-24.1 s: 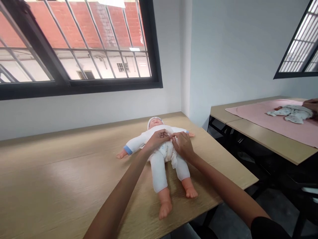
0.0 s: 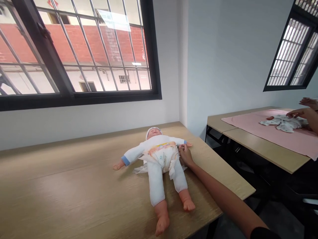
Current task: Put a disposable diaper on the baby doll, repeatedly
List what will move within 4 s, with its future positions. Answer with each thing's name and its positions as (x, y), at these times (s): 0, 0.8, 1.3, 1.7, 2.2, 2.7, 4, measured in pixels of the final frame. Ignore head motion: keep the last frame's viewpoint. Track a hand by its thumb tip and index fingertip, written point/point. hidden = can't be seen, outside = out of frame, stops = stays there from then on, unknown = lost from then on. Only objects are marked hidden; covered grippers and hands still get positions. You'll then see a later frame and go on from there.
right hand: (180, 146)/(179, 147) (180, 147)/(179, 148) (181, 148)/(181, 148) (179, 156)/(178, 155) (179, 150)/(179, 150) unknown

